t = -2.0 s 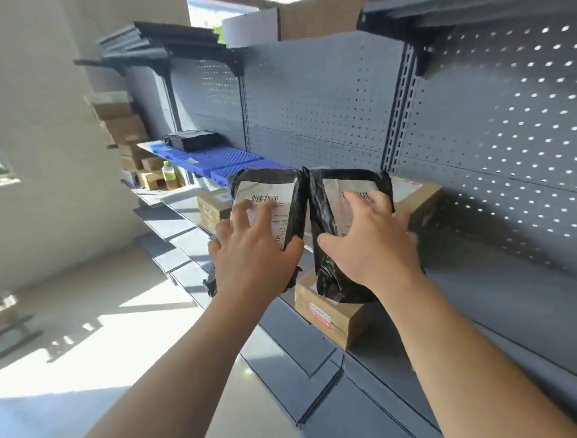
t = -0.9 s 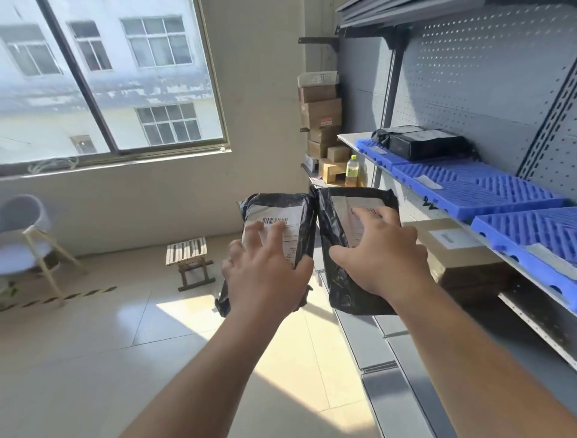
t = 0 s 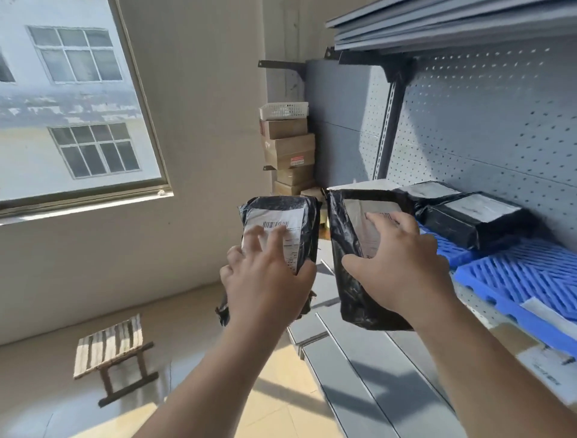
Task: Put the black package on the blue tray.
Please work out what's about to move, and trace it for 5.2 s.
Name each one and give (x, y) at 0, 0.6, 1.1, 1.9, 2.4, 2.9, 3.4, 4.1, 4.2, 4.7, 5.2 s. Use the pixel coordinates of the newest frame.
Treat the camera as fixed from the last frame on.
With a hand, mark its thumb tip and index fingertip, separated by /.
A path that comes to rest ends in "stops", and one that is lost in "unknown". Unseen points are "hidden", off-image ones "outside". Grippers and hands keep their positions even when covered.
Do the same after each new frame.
black package with white label: (275, 255) (364, 175) (408, 158) (407, 170) (406, 167) (404, 167) hidden hidden hidden hidden hidden
black package with white label: (374, 257) (446, 227) (528, 249) (525, 283) (526, 284) (515, 236) (515, 236) hidden hidden hidden hidden
left hand: (309, 257)/(283, 224) (388, 181)/(376, 160) (428, 169)/(424, 153) (432, 184)/(432, 169) (437, 171)/(440, 165) (490, 189)/(505, 173) outside unknown
right hand: (347, 253)/(370, 210) (415, 179)/(442, 157) (462, 170)/(491, 162) (445, 181)/(468, 185) (454, 164)/(485, 174) (508, 192)/(570, 200) outside unknown

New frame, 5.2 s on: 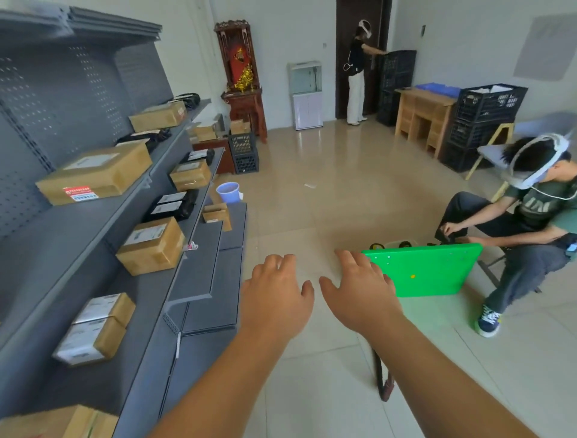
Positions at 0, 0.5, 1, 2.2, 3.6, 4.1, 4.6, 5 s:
black package with white label: (137, 141) (137, 141) (137, 141) (137, 141) (134, 145) (138, 146) (139, 128) (141, 119)
black package with white label: (151, 135) (151, 135) (151, 135) (151, 135) (148, 134) (151, 135) (149, 120) (146, 106)
left hand: (308, 276)/(293, 253) (263, 200)/(253, 190) (247, 166)/(241, 160) (193, 144)/(186, 141) (144, 138)/(129, 141) (147, 141)/(131, 142) (147, 123)/(129, 120) (149, 110)/(129, 104)
right hand: (323, 274)/(337, 247) (276, 201)/(283, 186) (257, 166)/(265, 156) (196, 139)/(194, 135) (144, 130)/(137, 133) (150, 137)/(140, 133) (149, 123)/(137, 117) (146, 110)/(127, 99)

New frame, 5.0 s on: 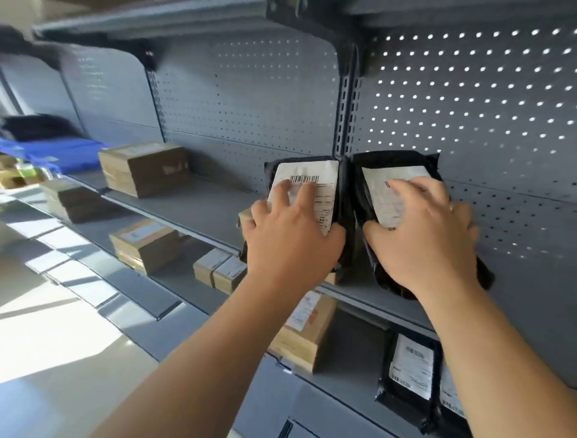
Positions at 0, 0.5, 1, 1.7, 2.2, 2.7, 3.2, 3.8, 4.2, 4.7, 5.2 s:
black package with white label: (305, 215) (38, 269) outside outside outside outside outside outside outside outside outside
black package with white label: (408, 221) (147, 244) (38, 229) outside outside outside outside outside outside outside (4, 110)
left hand: (338, 221)/(315, 180) (57, 266)/(33, 235) outside outside outside outside outside outside outside outside (3, 110)/(11, 108)
right hand: (369, 221)/(390, 180) (116, 253)/(133, 214) (5, 236)/(16, 207) outside outside outside outside outside outside outside/(9, 96) (3, 108)/(17, 106)

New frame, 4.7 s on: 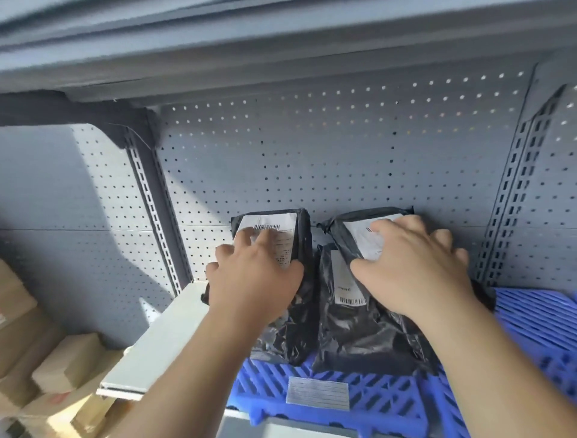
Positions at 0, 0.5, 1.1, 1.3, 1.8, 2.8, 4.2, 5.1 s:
black package with white label: (269, 257) (263, 277) (262, 278) (260, 277) (265, 283) hidden hidden hidden
black package with white label: (389, 266) (355, 278) (344, 275) (342, 277) (375, 289) hidden hidden hidden
left hand: (294, 258)/(272, 228) (297, 272)/(280, 256) (300, 265)/(287, 251) (304, 268)/(291, 249) (390, 273)/(369, 240) unknown
right hand: (359, 254)/(371, 227) (326, 269)/(350, 251) (324, 238)/(353, 239) (325, 245)/(353, 243) (430, 274)/(470, 247) unknown

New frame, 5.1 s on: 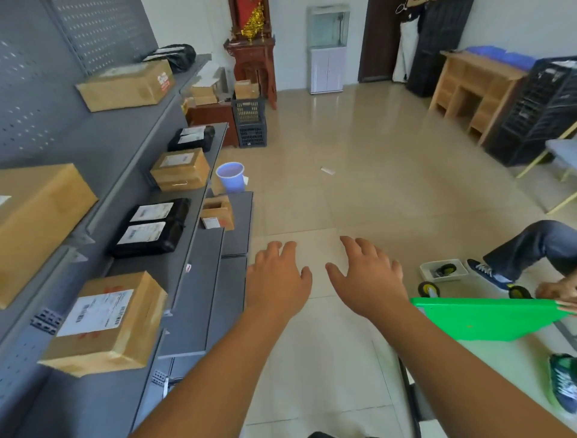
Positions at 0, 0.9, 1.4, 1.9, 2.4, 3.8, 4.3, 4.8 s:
black package with white label: (144, 237) (144, 237) (144, 237) (144, 237) (144, 237) (165, 224) (193, 214) (258, 241)
black package with white label: (157, 213) (157, 213) (157, 213) (157, 213) (157, 213) (170, 195) (181, 189) (216, 215)
left hand: (305, 263)/(292, 240) (243, 174)/(230, 168) (191, 179)/(178, 179) (175, 194)/(160, 200) (165, 211)/(151, 220) (173, 206)/(148, 215) (194, 192)/(170, 204) (248, 213)/(242, 232)
right hand: (330, 260)/(344, 235) (254, 165)/(254, 154) (197, 161)/(194, 152) (172, 178)/(166, 174) (164, 201)/(157, 196) (170, 197)/(153, 192) (189, 189)/(166, 189) (235, 210)/(204, 218)

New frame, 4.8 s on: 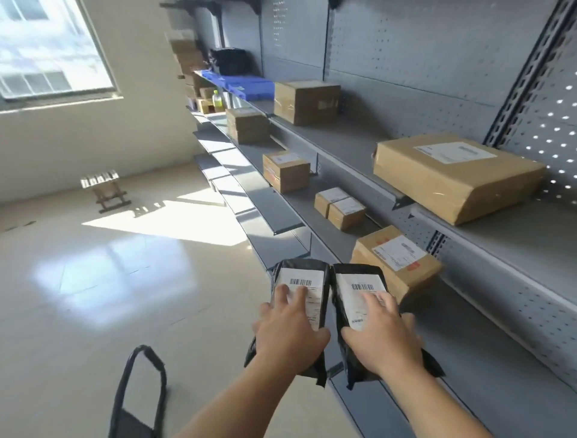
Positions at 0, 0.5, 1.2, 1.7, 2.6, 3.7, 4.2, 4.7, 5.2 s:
black package with white label: (298, 314) (157, 245) (135, 168) (127, 148) (157, 88) (214, 60) (234, 66) stops
black package with white label: (368, 316) (217, 227) (180, 149) (163, 129) (185, 81) (225, 61) (238, 65) stops
left hand: (325, 325)/(307, 287) (175, 243)/(157, 219) (151, 157)/(131, 145) (139, 138)/(122, 129) (163, 84)/(157, 75) (211, 58)/(214, 50) (231, 62)/(236, 55) (235, 68)/(241, 64) (234, 63)/(241, 61)
right hand: (345, 323)/(362, 287) (197, 234)/(213, 203) (168, 150)/(175, 134) (155, 130)/(159, 117) (178, 82)/(186, 72) (219, 60)/(229, 54) (233, 64)/(241, 62) (235, 69)/(245, 68) (237, 60)/(246, 58)

